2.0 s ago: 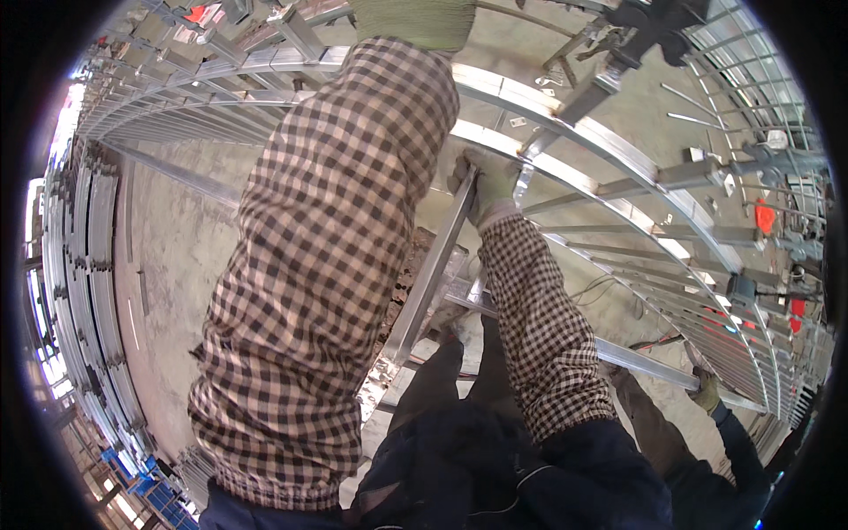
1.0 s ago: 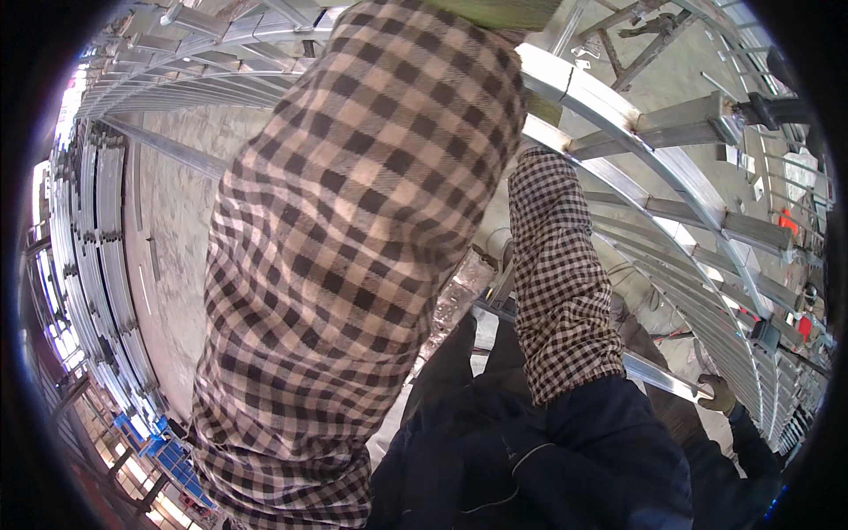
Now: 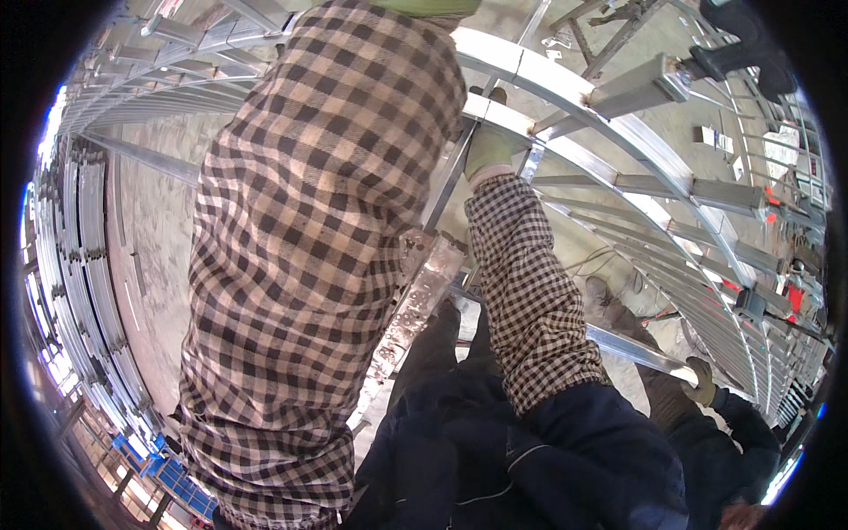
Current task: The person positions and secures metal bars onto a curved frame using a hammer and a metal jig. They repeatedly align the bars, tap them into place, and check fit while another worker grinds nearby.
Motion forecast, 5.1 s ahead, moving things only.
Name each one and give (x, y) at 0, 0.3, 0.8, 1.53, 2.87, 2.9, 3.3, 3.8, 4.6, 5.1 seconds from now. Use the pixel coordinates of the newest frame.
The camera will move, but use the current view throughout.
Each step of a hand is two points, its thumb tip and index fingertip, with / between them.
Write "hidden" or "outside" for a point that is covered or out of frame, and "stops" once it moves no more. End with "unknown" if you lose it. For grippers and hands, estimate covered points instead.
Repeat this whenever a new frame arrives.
arched metal gate frame with spear finials: (534, 156) (539, 166) (547, 170) (558, 175) (576, 138) (578, 137) (613, 119) (609, 138) (595, 149) (590, 134)
straight square metal tube: hidden (489, 96) (503, 86) (483, 88) (509, 64) stops

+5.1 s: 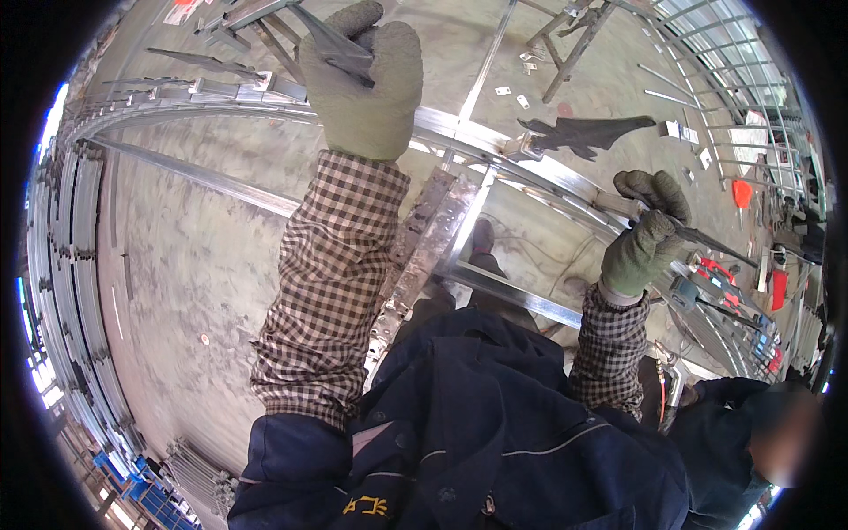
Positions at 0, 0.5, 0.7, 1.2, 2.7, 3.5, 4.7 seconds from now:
arched metal gate frame with spear finials: (489, 179) (493, 174) (496, 170) (497, 168) (503, 147) (498, 161) (504, 156)
straight square metal tube: (470, 101) (470, 101) (470, 101) (470, 101) (472, 95) (492, 129) (444, 226)
left hand: (390, 30)/(360, 16) (409, 34)/(377, 18) (437, 27)/(392, 7) (392, 224)/(356, 183) (444, 198)/(420, 173) (461, 197)/(445, 186) (384, 354)/(373, 329)
right hand: (660, 212)/(669, 182) (656, 208)/(642, 185) (662, 203)/(644, 181) (678, 141)/(649, 133) (681, 135)/(661, 126) (688, 168)/(665, 149) (690, 142)/(669, 132)

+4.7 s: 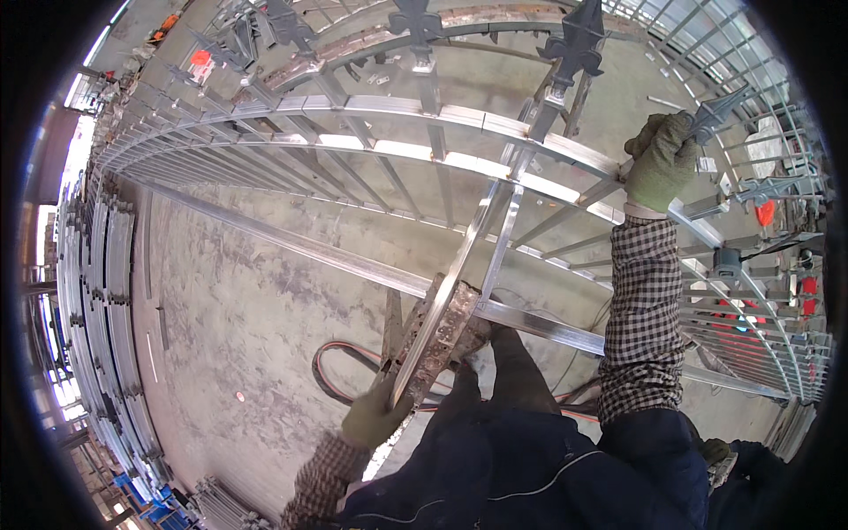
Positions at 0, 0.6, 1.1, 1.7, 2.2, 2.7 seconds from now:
straight square metal tube: (464, 252) (427, 333) (440, 264) (449, 201) (462, 166) (478, 135)
left hand: (408, 399)/(398, 374) (389, 478)/(378, 467) (424, 406)/(412, 395) (427, 347)/(412, 331) (437, 323)/(423, 310) (435, 323)/(420, 315)
right hand: (676, 115)/(658, 117) (672, 102)/(651, 108) (667, 111)/(650, 114) (662, 123)/(641, 119) (665, 149)/(657, 146) (521, 56)/(519, 65)

